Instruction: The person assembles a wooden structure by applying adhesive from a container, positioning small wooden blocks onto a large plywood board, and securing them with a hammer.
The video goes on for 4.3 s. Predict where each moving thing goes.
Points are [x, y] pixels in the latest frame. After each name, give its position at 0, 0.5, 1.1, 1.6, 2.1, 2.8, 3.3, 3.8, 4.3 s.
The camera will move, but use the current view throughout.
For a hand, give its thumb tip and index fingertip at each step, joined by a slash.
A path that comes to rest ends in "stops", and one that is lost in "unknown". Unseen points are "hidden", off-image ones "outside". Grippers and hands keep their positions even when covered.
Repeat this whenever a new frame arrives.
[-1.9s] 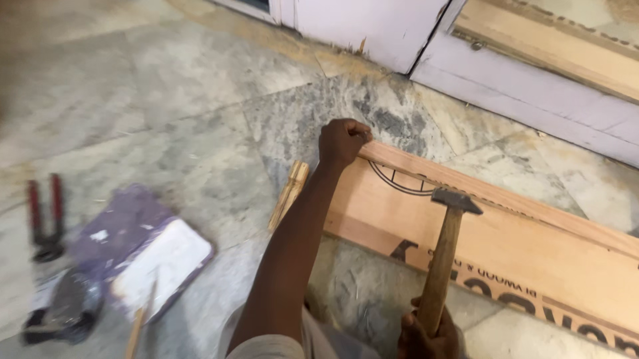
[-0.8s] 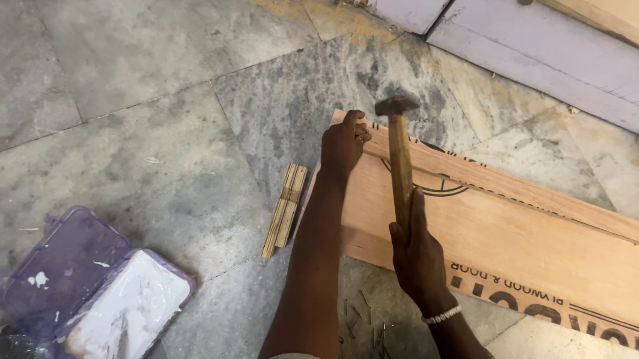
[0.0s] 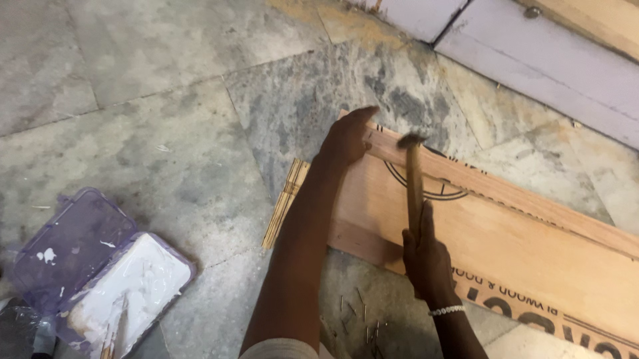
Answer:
wooden-handled hammer: [414, 194] [415, 191] [412, 157] [466, 141] [435, 201] [493, 151] [464, 151] [407, 304] [374, 338]
long wooden strip: [504, 193] [496, 185] [495, 184] [500, 184] [495, 190] [508, 194] [499, 192] [552, 209] [535, 214]
left hand: [368, 144]/[372, 108] [349, 145]/[351, 121] [349, 146]/[355, 119] [349, 145]/[356, 118] [347, 145]/[356, 119] [342, 149]/[352, 125] [347, 146]/[354, 118] [350, 144]/[355, 112] [348, 150]/[349, 113]
right hand: [406, 235]/[432, 203] [407, 233]/[432, 201] [400, 216]/[427, 178] [431, 209]/[467, 172] [417, 242]/[446, 210] [422, 218]/[467, 188] [421, 215]/[450, 187] [420, 308]/[429, 276] [485, 218]/[498, 175]

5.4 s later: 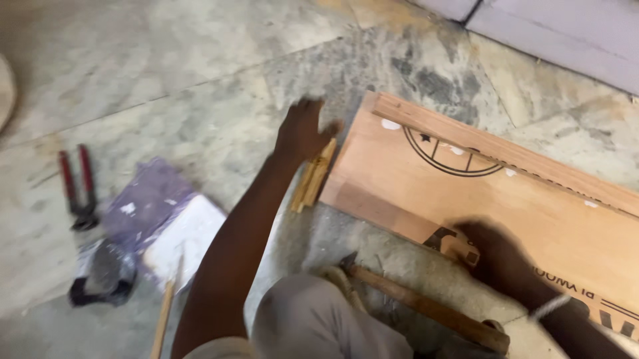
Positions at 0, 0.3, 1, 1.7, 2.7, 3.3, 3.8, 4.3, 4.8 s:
small notched plywood block: [313, 177] [320, 175] [321, 174] [321, 173] [324, 168] [328, 172] [334, 178] stops
left hand: [342, 130]/[321, 100] [324, 206]/[305, 182] [337, 215]/[329, 189] [336, 192]/[328, 207] [343, 192]/[335, 187] [343, 195]/[337, 193] [345, 197]/[335, 193] [343, 197]/[335, 192] [345, 199]/[333, 197]
right hand: [456, 252]/[453, 222] [395, 307]/[385, 270] [368, 227]/[374, 190] [368, 224]/[374, 197] [371, 219]/[374, 193] [368, 223]/[372, 193] stops

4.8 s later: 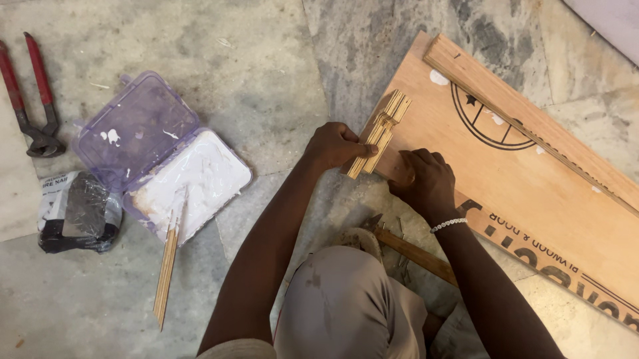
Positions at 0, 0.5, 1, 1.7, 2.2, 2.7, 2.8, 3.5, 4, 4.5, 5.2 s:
wooden-handled hammer: [419, 256] [424, 260] [449, 260] [433, 174] [422, 150] [420, 149] [421, 149] [423, 148] [420, 147] [419, 145] [459, 237]
small notched plywood block: [379, 133] [373, 129] [372, 130] [375, 128] [372, 122] [375, 121] [376, 121] [375, 121] [373, 120] stops
left hand: [375, 153]/[355, 147] [369, 147]/[350, 143] [366, 146]/[347, 146] [370, 147]/[351, 139] [374, 156]/[351, 143] [371, 160]/[349, 140] [369, 160]/[349, 139] [373, 156]/[345, 135] [371, 154]/[346, 133] [369, 154]/[343, 130] [365, 152]/[343, 129]
right hand: [392, 183]/[402, 154] [409, 264]/[422, 226] [446, 301]/[452, 272] [423, 209]/[444, 203] [407, 185]/[433, 184] [405, 186]/[426, 186] [404, 186]/[425, 186] [405, 186]/[426, 185] [404, 185]/[425, 185] [405, 185]/[426, 185] [438, 246]/[448, 234]

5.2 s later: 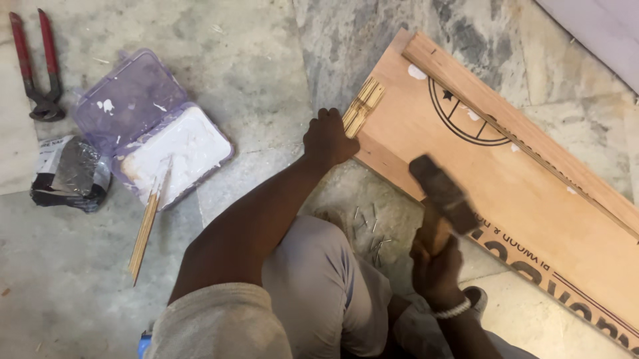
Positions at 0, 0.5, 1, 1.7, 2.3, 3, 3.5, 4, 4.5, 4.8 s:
wooden-handled hammer: [436, 227] [390, 207] [410, 204] [407, 146] [407, 144] [442, 137] [412, 84] [362, 40] [380, 73] [347, 30]
small notched plywood block: [361, 109] [361, 110] [363, 117] [363, 103] [356, 111] [369, 106] [373, 99] stops
left hand: [353, 142]/[334, 119] [351, 145]/[333, 122] [352, 146]/[335, 121] [362, 107]/[338, 110] [362, 114]/[336, 127] [365, 144]/[349, 121] [364, 141]/[352, 114] [369, 142]/[353, 114] [371, 143]/[355, 113] [373, 145]/[356, 114]
right hand: [416, 234]/[426, 224] [404, 238]/[408, 241] [405, 226]/[418, 229] [400, 182]/[420, 168] [403, 181]/[421, 166] [426, 164]/[437, 160] [439, 102]/[440, 76] [387, 58]/[375, 28] [397, 71]/[404, 65] [379, 55]/[366, 29]

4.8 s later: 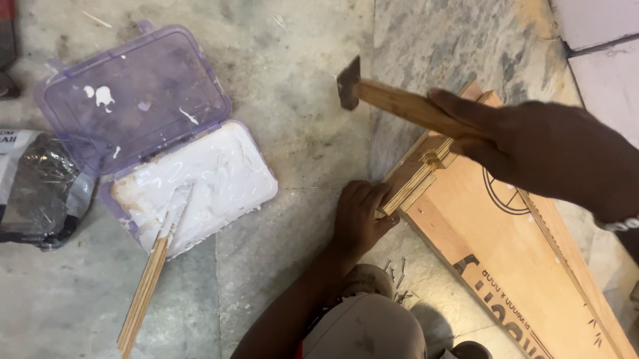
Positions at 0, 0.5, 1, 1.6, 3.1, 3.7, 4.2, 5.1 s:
wooden-handled hammer: [424, 112] [498, 212] [461, 298] [523, 340] [487, 282] stops
small notched plywood block: [416, 175] [411, 180] [372, 133] [359, 140] [462, 81] [463, 95] [463, 102] [465, 110]
long wooden strip: [554, 224] [554, 224] [554, 224] [554, 224] [554, 224] [553, 222] [547, 217] [538, 229]
left hand: [396, 222]/[388, 187] [392, 218]/[384, 184] [363, 180]/[348, 163] [376, 224]/[392, 209] [441, 119]/[433, 86] [474, 98]/[451, 83] [471, 98]/[450, 105] [475, 111]/[456, 111]
right hand: [462, 159]/[446, 118] [489, 258]/[508, 216] [432, 338]/[465, 309] [464, 338]/[471, 332] [392, 246]/[426, 196] [478, 168]/[509, 142] [481, 150]/[501, 124] [473, 154]/[487, 130]

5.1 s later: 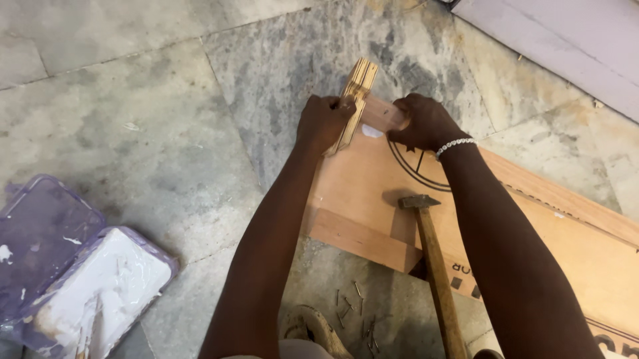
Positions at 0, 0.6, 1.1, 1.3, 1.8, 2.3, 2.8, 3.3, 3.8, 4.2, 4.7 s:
wooden-handled hammer: [436, 267] [436, 267] [436, 267] [436, 267] [436, 267] [436, 267] [436, 267] [436, 267] [436, 267] [436, 267] [449, 217]
small notched plywood block: [352, 105] [337, 121] [343, 115] [342, 114] [341, 114] [338, 115] [322, 96] [229, 96] stops
long wooden strip: [509, 177] [548, 192] [549, 196] [523, 182] [495, 172] [486, 169] [486, 175] [496, 176] [498, 174] [506, 175] [510, 187]
left hand: [355, 103]/[346, 109] [338, 112]/[334, 112] [343, 107]/[336, 110] [341, 108]/[335, 109] [342, 108]/[333, 110] [339, 103]/[326, 119] [323, 118]/[305, 103] [358, 113]/[359, 98] [359, 111]/[356, 104] [361, 115]/[360, 108] [360, 116]/[357, 109]
right hand: [392, 137]/[397, 107] [380, 145]/[384, 111] [380, 120]/[381, 112] [382, 116]/[385, 114] [382, 117]/[386, 111] [380, 118]/[380, 117] [378, 120]/[381, 119] [382, 122]/[384, 122] [382, 122]/[383, 119] [442, 275]/[450, 246] [419, 283]/[444, 257]

